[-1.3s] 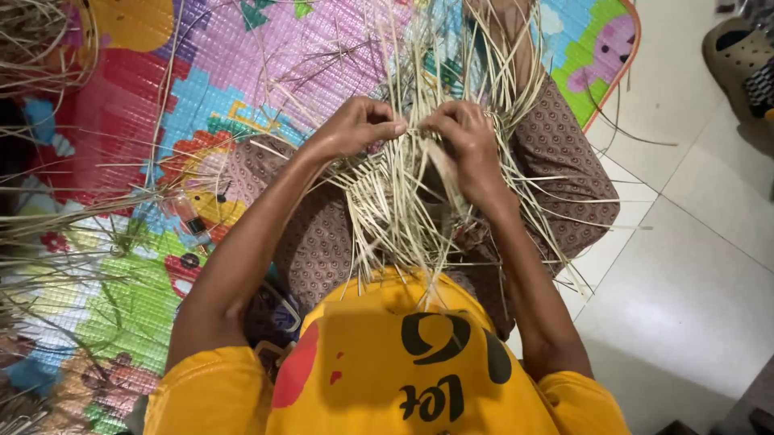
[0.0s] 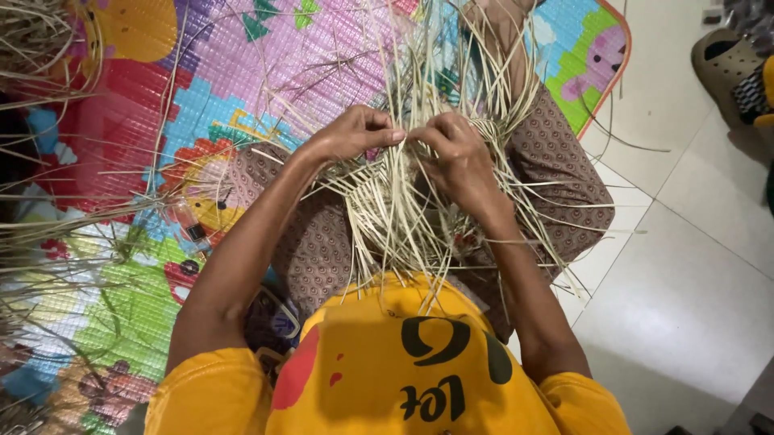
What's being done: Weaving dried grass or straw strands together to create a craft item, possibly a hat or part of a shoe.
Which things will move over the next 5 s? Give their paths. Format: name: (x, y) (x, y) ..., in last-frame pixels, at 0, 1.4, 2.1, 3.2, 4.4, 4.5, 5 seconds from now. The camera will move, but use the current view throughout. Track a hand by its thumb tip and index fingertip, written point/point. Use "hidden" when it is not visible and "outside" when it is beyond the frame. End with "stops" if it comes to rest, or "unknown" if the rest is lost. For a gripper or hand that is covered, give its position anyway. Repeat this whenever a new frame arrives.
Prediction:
left hand: (399, 140)/(390, 145) (409, 131)/(399, 130) (409, 140)/(398, 142) (404, 130)/(390, 138) (411, 132)/(396, 135) (409, 133)/(398, 135) (413, 127)/(397, 134)
right hand: (417, 159)/(417, 137) (407, 139)/(416, 132) (444, 103)/(444, 96) (428, 156)/(428, 150) (423, 151)/(424, 145) stops

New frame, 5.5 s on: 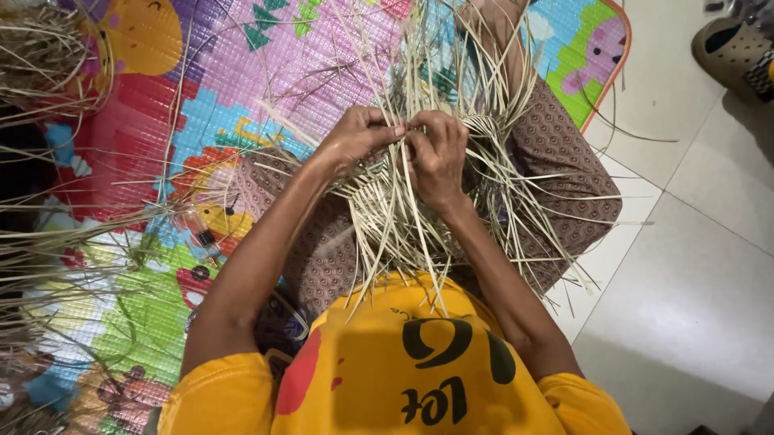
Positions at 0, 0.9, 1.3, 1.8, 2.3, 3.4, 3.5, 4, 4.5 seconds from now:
left hand: (402, 135)/(398, 132) (395, 133)/(386, 140) (394, 136)/(388, 136) (401, 134)/(394, 129) (398, 134)/(385, 129) (402, 136)/(389, 143) (402, 135)/(389, 139) (398, 136)/(384, 122) (417, 141)/(402, 132)
right hand: (406, 139)/(409, 144) (400, 153)/(401, 148) (421, 136)/(419, 127) (408, 138)/(412, 141) (426, 96)/(425, 109) (425, 142)/(419, 136) (434, 156)/(429, 150) (432, 131)/(425, 119) (413, 102)/(414, 96)

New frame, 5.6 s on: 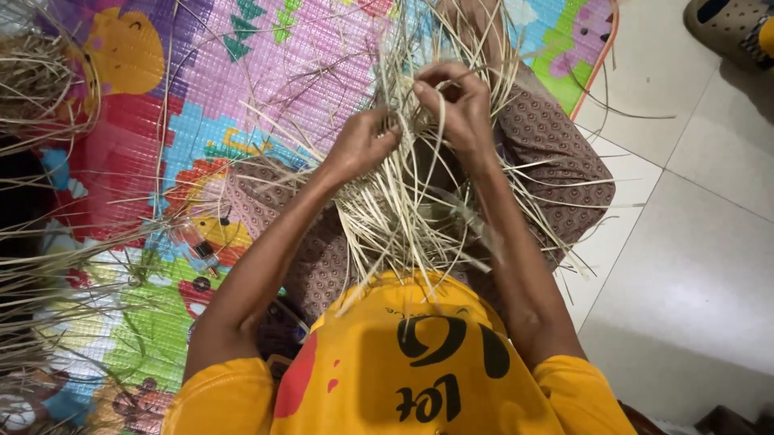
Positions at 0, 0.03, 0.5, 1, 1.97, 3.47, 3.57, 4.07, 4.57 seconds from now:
left hand: (398, 132)/(395, 112) (398, 132)/(393, 109) (396, 131)/(393, 136) (405, 136)/(400, 130) (408, 125)/(399, 124) (410, 134)/(400, 132) (407, 129)/(401, 129) (411, 123)/(392, 111) (413, 134)/(398, 137)
right hand: (414, 91)/(418, 82) (418, 90)/(424, 78) (407, 146)/(422, 145) (404, 121)/(412, 113) (430, 94)/(428, 82) (399, 177)/(401, 163) (379, 212)/(380, 203) (512, 87)/(498, 72) (408, 113)/(411, 114)

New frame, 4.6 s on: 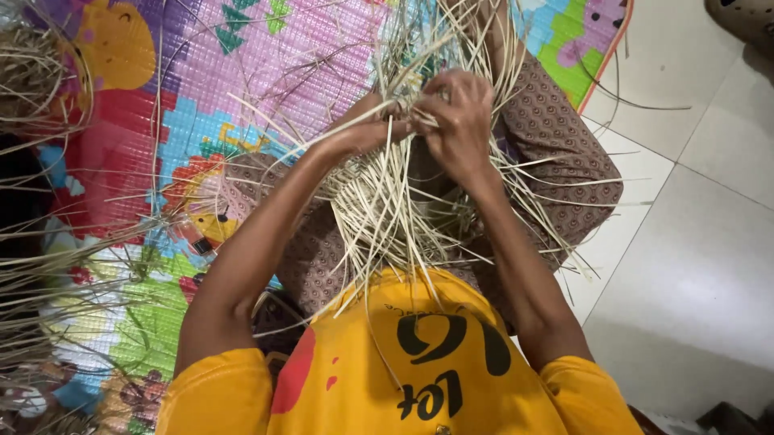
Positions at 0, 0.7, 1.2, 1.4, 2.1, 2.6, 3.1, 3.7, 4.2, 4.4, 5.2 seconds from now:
partly woven straw basket: (412, 173) (410, 175) (406, 176) (410, 175) (410, 172) (406, 172) (401, 175) (400, 173) (400, 174) (398, 173) (391, 178)
left hand: (416, 130)/(400, 134) (408, 128)/(406, 118) (412, 124)/(405, 117) (414, 130)/(405, 124) (414, 126)/(401, 125) (407, 135)/(399, 124) (410, 129)/(398, 119) (413, 123)/(397, 124) (406, 118)/(399, 126) (402, 116)/(403, 121) (398, 105)/(396, 106)
right hand: (411, 109)/(414, 110) (432, 124)/(428, 120) (415, 124)/(412, 103) (415, 112)/(420, 105) (457, 109)/(437, 108) (441, 135)/(443, 126) (450, 125)/(437, 130) (427, 105)/(433, 100) unknown

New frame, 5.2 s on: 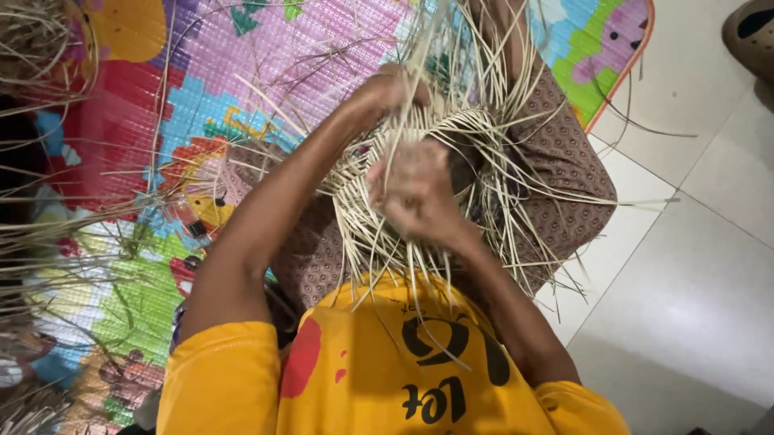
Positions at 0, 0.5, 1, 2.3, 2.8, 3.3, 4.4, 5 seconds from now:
partly woven straw basket: (418, 172) (424, 176) (423, 177) (402, 186) (419, 175) (431, 171) (458, 146) (458, 146)
left hand: (420, 99)/(418, 100) (277, 59)/(264, 81) (365, 129)/(343, 126) (280, 145)/(280, 123) (340, 174)/(334, 170) (362, 177)/(357, 177) outside/(406, 1) outside/(441, 5)
right hand: (385, 192)/(378, 202) (511, 226)/(479, 213) (430, 158)/(410, 143) (570, 313)/(546, 264) (386, 247)/(382, 230) (393, 255)/(388, 233) outside/(589, 26) outside/(587, 18)

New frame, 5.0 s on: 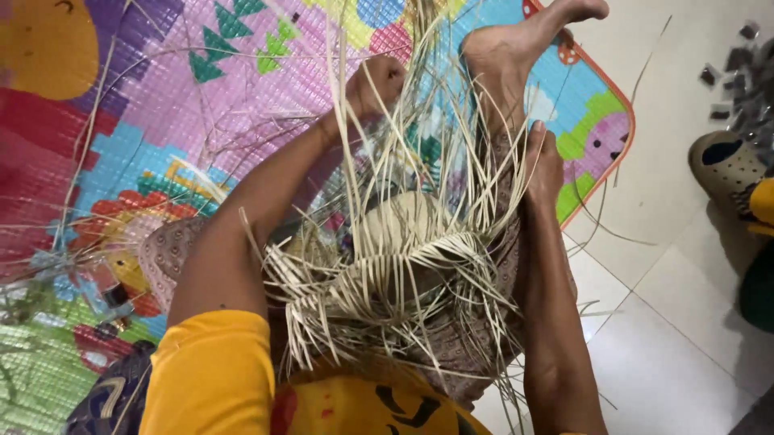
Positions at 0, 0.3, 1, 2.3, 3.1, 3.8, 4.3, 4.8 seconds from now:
few loose straw strands: (415, 60) (415, 64) (412, 72) (397, 45) (384, 64) (391, 43) outside hidden
left hand: (397, 79)/(397, 93) (410, 70)/(414, 83) (423, 85)/(407, 94) (394, 58)/(392, 56) (376, 48)/(387, 51) (394, 36)/(399, 59) outside unknown
right hand: (542, 125)/(534, 137) (539, 120)/(531, 137) (534, 119)/(528, 140) (556, 128)/(568, 129) (420, 76)/(408, 64) (415, 76)/(402, 78) (659, 273)/(650, 259) outside

